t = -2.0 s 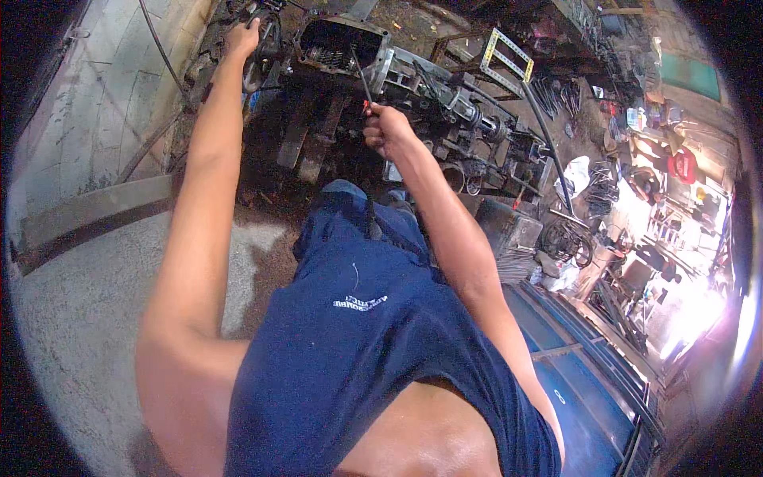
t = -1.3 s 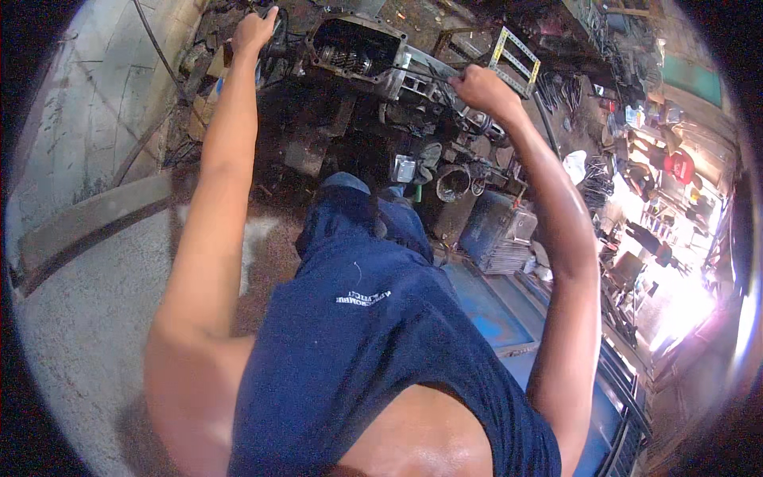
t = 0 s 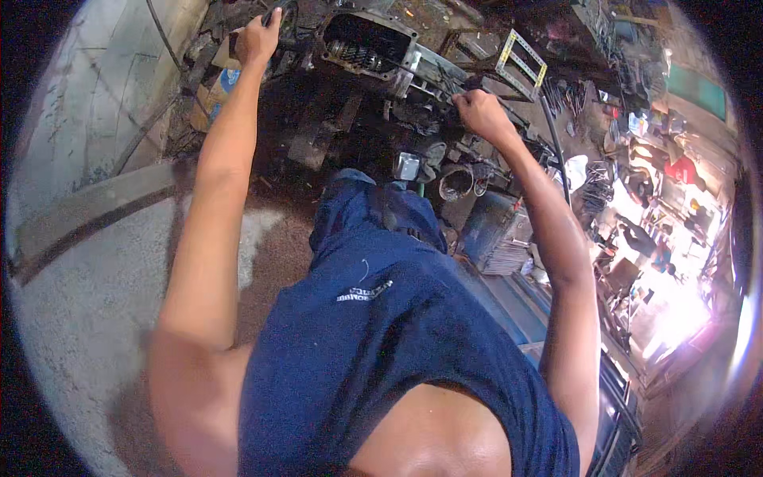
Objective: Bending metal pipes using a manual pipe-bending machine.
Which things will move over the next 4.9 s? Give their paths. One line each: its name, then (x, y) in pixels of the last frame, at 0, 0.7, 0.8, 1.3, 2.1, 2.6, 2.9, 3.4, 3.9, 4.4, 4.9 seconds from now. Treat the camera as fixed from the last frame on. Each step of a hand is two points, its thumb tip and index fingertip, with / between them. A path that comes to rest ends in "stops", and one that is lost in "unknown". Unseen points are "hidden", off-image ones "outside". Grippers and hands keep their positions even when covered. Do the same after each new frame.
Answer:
thin metal rod: (427, 81) (496, 218) (500, 213) (505, 174) hidden hidden hidden hidden hidden hidden hidden
green-handled lever: (421, 188) (421, 188) (421, 188) (395, 186) (418, 174) (417, 172) (414, 172) (417, 175) stops
left hand: (277, 13)/(260, 18) (369, 110)/(364, 102) (389, 154)/(384, 151) (388, 188)/(374, 179) (404, 162)/(406, 167) (403, 162)/(412, 168) stops
right hand: (453, 95)/(465, 104) (491, 242)/(483, 248) (493, 240)/(487, 244) (500, 184)/(500, 184) (554, 139)/(552, 138) stops

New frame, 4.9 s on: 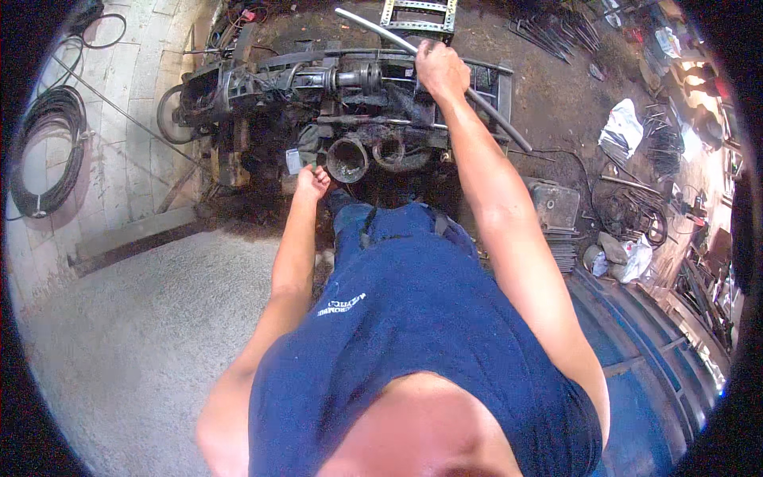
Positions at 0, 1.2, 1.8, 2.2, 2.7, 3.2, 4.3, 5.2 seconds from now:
curved gray metal pipe: (441, 68) (447, 71) (457, 69) (458, 68) (451, 66) (445, 66) (451, 64) (456, 65)
right hand: (425, 43)/(437, 56) (432, 48)/(440, 60) (439, 47)/(450, 58) (442, 47)/(452, 57) (432, 43)/(448, 59) (429, 42)/(443, 59) (439, 42)/(450, 58) (443, 44)/(454, 60)

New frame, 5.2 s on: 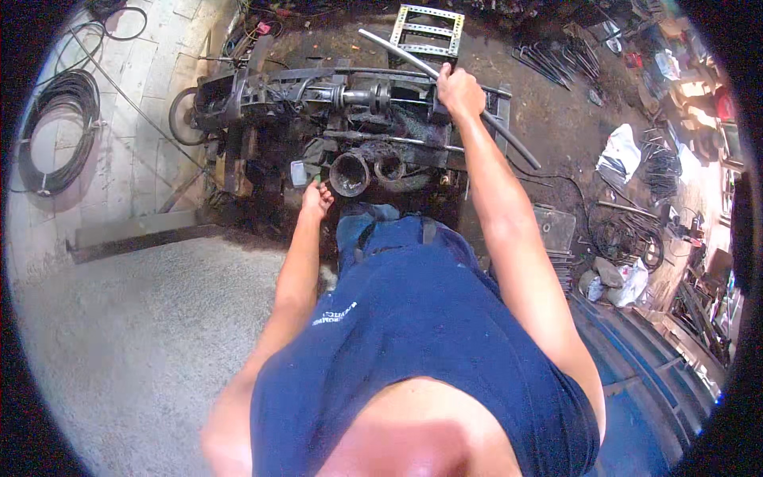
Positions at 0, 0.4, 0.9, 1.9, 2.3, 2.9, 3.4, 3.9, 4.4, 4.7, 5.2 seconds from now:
right hand: (445, 66)/(455, 82) (448, 67)/(457, 83) (451, 67)/(459, 83) (452, 67)/(461, 82) (454, 67)/(462, 82) (456, 69)/(464, 84) (456, 70)/(464, 83) (458, 71)/(467, 83) stops

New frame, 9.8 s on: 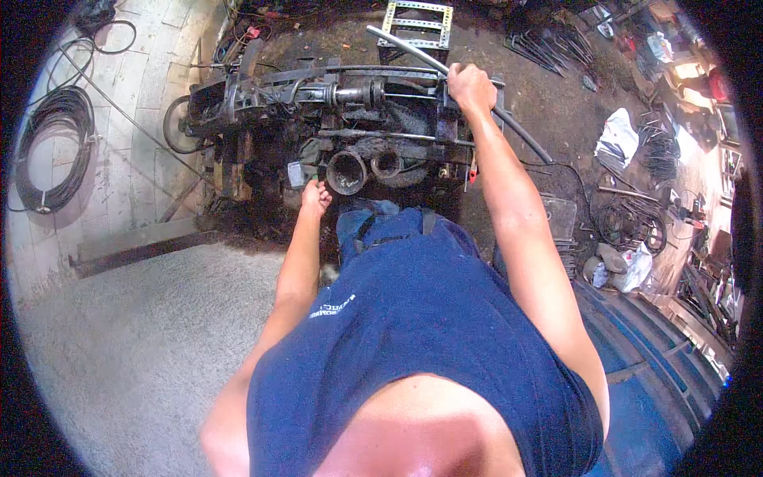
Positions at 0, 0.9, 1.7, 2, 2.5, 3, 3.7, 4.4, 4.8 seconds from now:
curved gray metal pipe: (467, 83) (468, 84) (470, 85) (469, 86) (478, 86) (481, 85) (486, 87) (490, 93) (478, 92)
green-handled lever: (316, 181) (315, 180) (316, 181) (316, 182) (320, 185) (330, 193) stops
left hand: (314, 179)/(322, 182) (314, 178)/(322, 182) (314, 178)/(322, 182) (315, 178)/(322, 182) (323, 184)/(328, 190) (339, 196)/(332, 203) (362, 111)/(351, 93) (440, 48)/(422, 46) (412, 110)/(401, 110)
right hand: (458, 65)/(467, 77) (456, 64)/(467, 78) (458, 64)/(467, 78) (458, 65)/(467, 78) (472, 66)/(485, 77) (466, 84)/(477, 69) (508, 120)/(531, 98) (528, 143)/(537, 141) (531, 85)/(533, 85)

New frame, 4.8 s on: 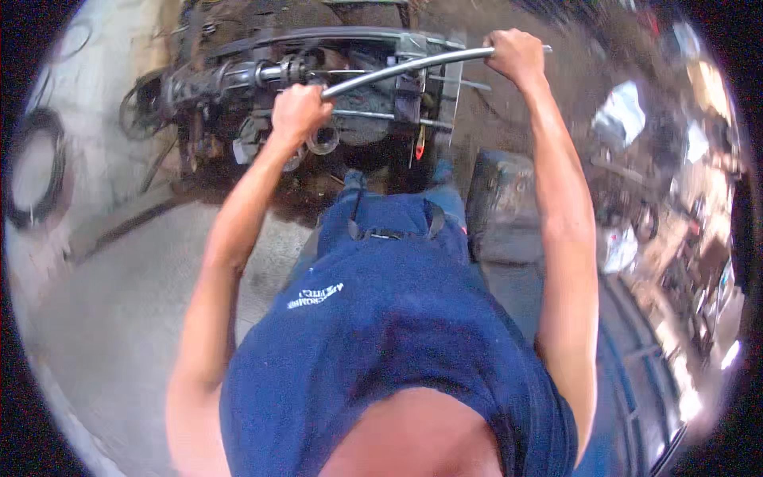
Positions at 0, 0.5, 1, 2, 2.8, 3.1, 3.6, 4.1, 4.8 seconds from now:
curved gray metal pipe: (411, 64) (405, 62) (402, 56) (402, 52) (409, 48) stops
thin metal rod: (467, 83) (467, 83) (467, 83) hidden hidden (472, 79) (468, 117) (377, 87) (364, 107)
left hand: (327, 93)/(317, 93) (420, 148)/(413, 146) (331, 238)/(344, 235) (308, 200)/(321, 199) (309, 210)/(319, 210) (314, 217)/(324, 217) (328, 174)/(334, 176) (323, 113)/(300, 99) (307, 123)/(299, 108)
right hand: (491, 52)/(495, 51) outside (507, 81)/(511, 77) (435, 115)/(447, 79) (430, 83)/(427, 66) (456, 83)/(451, 75) (508, 150)/(507, 143) (400, 120)/(405, 123) (401, 134)/(402, 126)

